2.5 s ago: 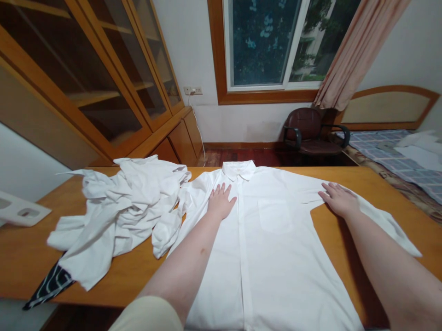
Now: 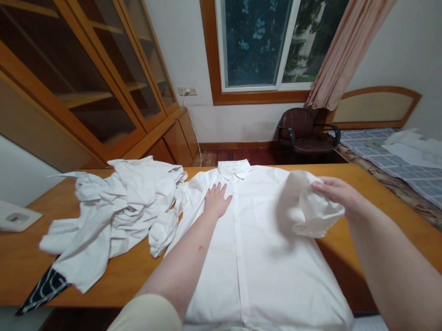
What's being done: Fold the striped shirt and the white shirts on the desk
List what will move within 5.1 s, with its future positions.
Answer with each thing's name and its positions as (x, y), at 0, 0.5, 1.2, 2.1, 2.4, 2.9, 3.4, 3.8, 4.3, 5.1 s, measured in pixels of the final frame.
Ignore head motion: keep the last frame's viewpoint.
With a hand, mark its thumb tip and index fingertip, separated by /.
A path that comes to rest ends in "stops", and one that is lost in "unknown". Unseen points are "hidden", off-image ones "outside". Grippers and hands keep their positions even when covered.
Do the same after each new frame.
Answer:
right hand: (308, 185)/(307, 193) (269, 202)/(268, 199) (302, 198)/(303, 197) (303, 197)/(301, 192) (304, 197)/(303, 195) (302, 196)/(302, 196) (299, 197)/(298, 196) (301, 193)/(301, 201) (299, 189)/(300, 196) (299, 197)/(303, 204)

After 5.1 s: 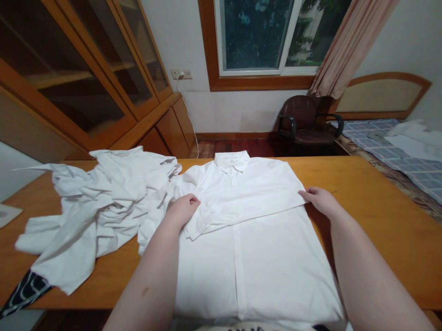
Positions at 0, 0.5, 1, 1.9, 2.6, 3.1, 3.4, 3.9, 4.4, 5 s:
left hand: (198, 203)/(197, 205) (188, 198)/(190, 202) (171, 197)/(174, 199) (192, 195)/(190, 191) (190, 209)/(191, 211) (193, 208)/(190, 203) (189, 209)/(187, 204) (185, 207)/(186, 203) (201, 209)/(200, 198) (213, 220)/(220, 206)
right hand: (300, 192)/(304, 198) (304, 184)/(305, 193) (300, 206)/(298, 195) (306, 197)/(307, 196) (304, 204)/(313, 209) (303, 189)/(306, 188) (306, 190)/(305, 190) (305, 184)/(302, 191) (304, 184)/(309, 180) (282, 192)/(288, 181)

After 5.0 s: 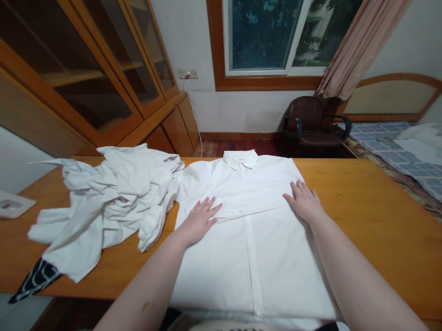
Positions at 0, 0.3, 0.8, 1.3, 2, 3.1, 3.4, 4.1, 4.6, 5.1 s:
left hand: (216, 218)/(222, 205) (216, 220)/(221, 206) (217, 220)/(221, 205) (217, 220)/(222, 206) (215, 214)/(217, 203) (213, 212)/(213, 199) (211, 210)/(212, 198) (295, 177)/(296, 169) (295, 173)/(298, 168) (297, 169)/(293, 160)
right hand: (285, 193)/(292, 182) (307, 188)/(309, 186) (302, 187)/(305, 190) (309, 183)/(309, 188) (291, 184)/(291, 175) (314, 167)/(310, 168) (304, 171)/(304, 175) (307, 186)/(309, 195) stops

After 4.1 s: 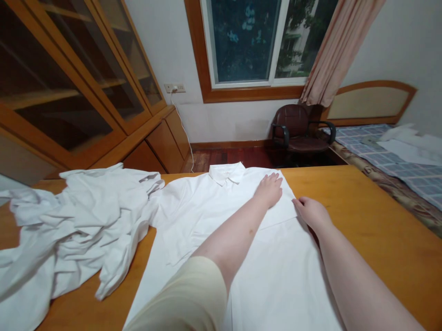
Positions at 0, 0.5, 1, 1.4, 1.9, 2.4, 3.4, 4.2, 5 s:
white long-sleeved collared shirt: (238, 241) (236, 238) (237, 239) (236, 235) (235, 233) stops
left hand: (281, 190)/(282, 181) (282, 186)/(284, 179) (283, 181)/(279, 171) (274, 168)/(272, 171) (278, 171)/(272, 170) (277, 169)/(274, 170) (278, 171)/(276, 172) (281, 167)/(276, 169) (284, 172)/(290, 172)

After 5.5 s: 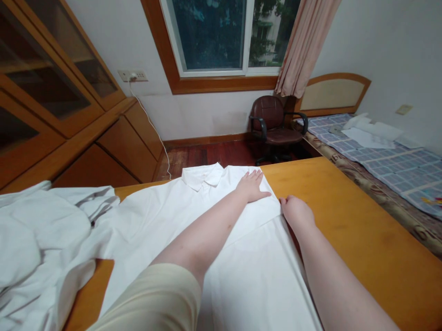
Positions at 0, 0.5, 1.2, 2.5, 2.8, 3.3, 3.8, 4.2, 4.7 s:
white long-sleeved collared shirt: (218, 244) (218, 248) (220, 261) (219, 261) (218, 262) (218, 271) (219, 265) stops
left hand: (271, 194)/(263, 173) (263, 189)/(265, 177) (201, 240)/(201, 217) (183, 253)/(173, 229) (158, 267)/(154, 243) (155, 267)/(154, 243) (150, 268)/(154, 245) (137, 283)/(145, 264) (138, 284)/(146, 260)
right hand: (282, 197)/(284, 205) (258, 207)/(262, 189) (258, 208)/(260, 190) (234, 194)/(244, 177) (246, 187)/(256, 173) (155, 274)/(160, 241) (234, 211)/(242, 194) stops

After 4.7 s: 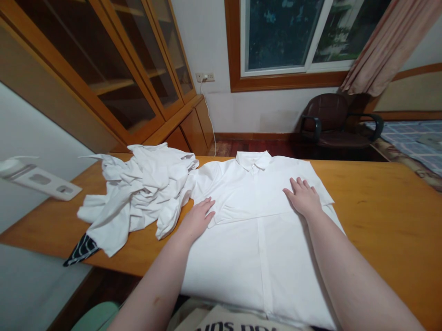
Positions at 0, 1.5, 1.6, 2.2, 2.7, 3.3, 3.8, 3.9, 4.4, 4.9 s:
left hand: (214, 212)/(216, 202) (208, 218)/(204, 224) (209, 220)/(205, 227) (211, 219)/(209, 220) (206, 219)/(205, 224) (199, 215)/(200, 220) (207, 214)/(205, 216) (205, 212)/(204, 216) (204, 214)/(203, 219) (216, 208)/(218, 202)

